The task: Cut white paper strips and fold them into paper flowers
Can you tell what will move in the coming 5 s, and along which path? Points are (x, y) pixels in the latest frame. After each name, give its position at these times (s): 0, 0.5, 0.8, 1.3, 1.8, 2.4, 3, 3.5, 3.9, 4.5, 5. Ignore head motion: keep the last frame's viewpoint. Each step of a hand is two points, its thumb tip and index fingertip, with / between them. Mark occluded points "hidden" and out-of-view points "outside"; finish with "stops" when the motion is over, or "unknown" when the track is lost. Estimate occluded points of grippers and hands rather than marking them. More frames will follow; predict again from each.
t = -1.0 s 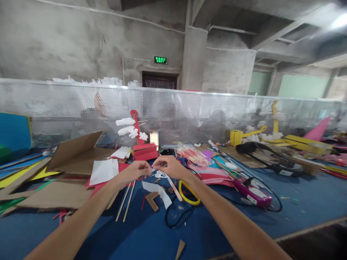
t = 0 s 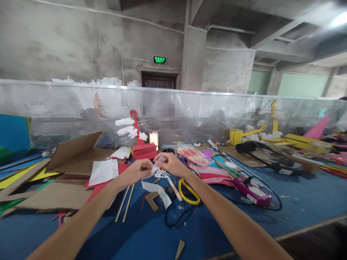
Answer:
left hand: (155, 173)/(152, 171) (156, 171)/(157, 167) (156, 174)/(158, 169) (154, 174)/(159, 170) (153, 165)/(153, 165) (151, 163)/(151, 162) (151, 164)/(151, 164) (150, 164)/(151, 161) (150, 164)/(152, 162) (150, 165)/(152, 163) (148, 167)/(153, 165)
right hand: (157, 163)/(155, 163) (155, 165)/(154, 164) (157, 162)/(155, 161) (157, 164)/(154, 162) (154, 169)/(153, 167) (153, 170)/(153, 172) (152, 173)/(152, 173) (153, 171)/(155, 174) (153, 173)/(154, 174) stops

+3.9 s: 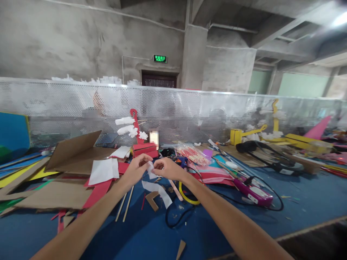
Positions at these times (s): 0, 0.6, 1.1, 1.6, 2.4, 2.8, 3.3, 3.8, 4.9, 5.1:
left hand: (151, 164)/(152, 161) (150, 165)/(152, 162) (148, 167)/(153, 165) (150, 170)/(152, 171) (152, 171)/(150, 173) (153, 170)/(150, 172) (153, 169)/(150, 171) (153, 168)/(151, 170) stops
right hand: (153, 172)/(155, 174) (156, 172)/(156, 173) (156, 173)/(155, 173) (157, 173)/(156, 173) (154, 177)/(152, 171) (155, 175)/(152, 170) (153, 169)/(152, 169) (153, 167)/(153, 167) stops

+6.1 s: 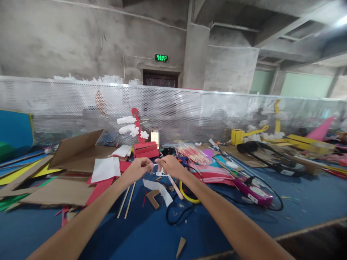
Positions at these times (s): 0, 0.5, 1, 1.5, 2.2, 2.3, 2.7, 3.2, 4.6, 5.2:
right hand: (155, 161)/(160, 172) (156, 166)/(157, 167) (156, 164)/(160, 173) (156, 167)/(156, 167) (158, 165)/(156, 170) (157, 166)/(156, 167) stops

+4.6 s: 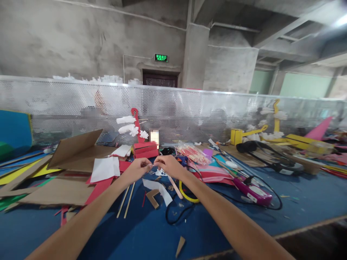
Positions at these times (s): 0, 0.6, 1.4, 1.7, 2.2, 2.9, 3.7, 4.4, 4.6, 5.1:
white paper strip: (153, 166) (153, 165) (154, 164) (155, 164) (153, 167) (153, 166) (162, 167) hidden hidden hidden
white paper strip: (160, 187) (160, 187) (160, 187) (160, 187) (160, 187) (160, 187) (160, 187) (161, 177) (150, 172) (152, 170)
left hand: (153, 165)/(152, 168) (152, 165)/(150, 168) (153, 165)/(151, 167) (154, 165)/(152, 168) (154, 166)/(152, 169) (153, 166)/(151, 168) (152, 168)/(153, 166) (155, 172)/(158, 174) (152, 166)/(153, 168) (155, 170)/(153, 169)
right hand: (156, 164)/(155, 167) (156, 166)/(157, 166) (158, 160)/(159, 165) (157, 159)/(161, 166) (154, 167)/(155, 168) (157, 165)/(154, 167) (164, 163)/(164, 165) (161, 162)/(162, 164) (156, 169)/(154, 164) (159, 162)/(158, 163)

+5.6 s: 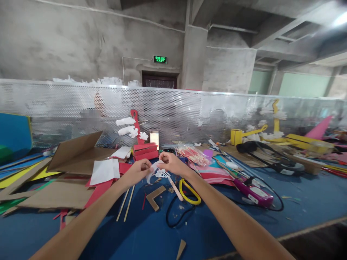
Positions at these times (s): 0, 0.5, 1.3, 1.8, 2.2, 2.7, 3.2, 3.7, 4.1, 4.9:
white paper strip: (152, 169) (152, 170) (154, 169) (154, 171) (154, 170) (158, 169) (158, 171) stops
left hand: (155, 169)/(152, 170) (155, 169)/(151, 175) (154, 170)/(152, 172) (154, 172)/(153, 174) (152, 170)/(151, 173) (153, 170)/(151, 173) (154, 171)/(152, 174) (155, 174)/(153, 177) (156, 180)/(154, 182) (158, 178)/(157, 177)
right hand: (158, 166)/(160, 163) (159, 166)/(160, 164) (158, 169)/(159, 168) (156, 171)/(156, 171) (158, 171)/(158, 170) (162, 165)/(164, 169) (160, 169)/(158, 165) (159, 175)/(154, 174) (156, 178)/(154, 180) (159, 168)/(158, 169)

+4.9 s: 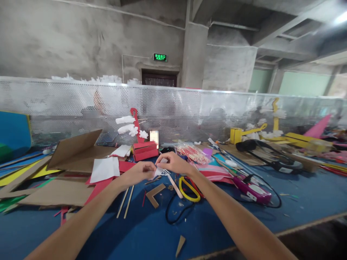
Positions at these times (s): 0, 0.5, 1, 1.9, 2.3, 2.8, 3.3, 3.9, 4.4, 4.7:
white paper strip: (158, 171) (159, 171) (158, 170) (149, 168) (148, 169) (148, 168) (151, 171) (153, 171) (153, 171) (155, 174)
left hand: (157, 175)/(157, 175) (158, 175)/(158, 168) (157, 170)/(160, 169) (152, 162)/(150, 161) (153, 161)/(152, 162) (152, 160)/(151, 163) (152, 163)/(152, 160) (150, 163)/(151, 162) (149, 164)/(151, 163) (150, 168)/(152, 167)
right hand: (159, 166)/(158, 167) (159, 164)/(156, 164) (157, 165)/(155, 163) (154, 168)/(154, 169) (154, 171)/(154, 169) (149, 173)/(151, 172) (151, 169)/(156, 172) (151, 167)/(151, 167) (152, 168)/(153, 169) (153, 171)/(153, 172)

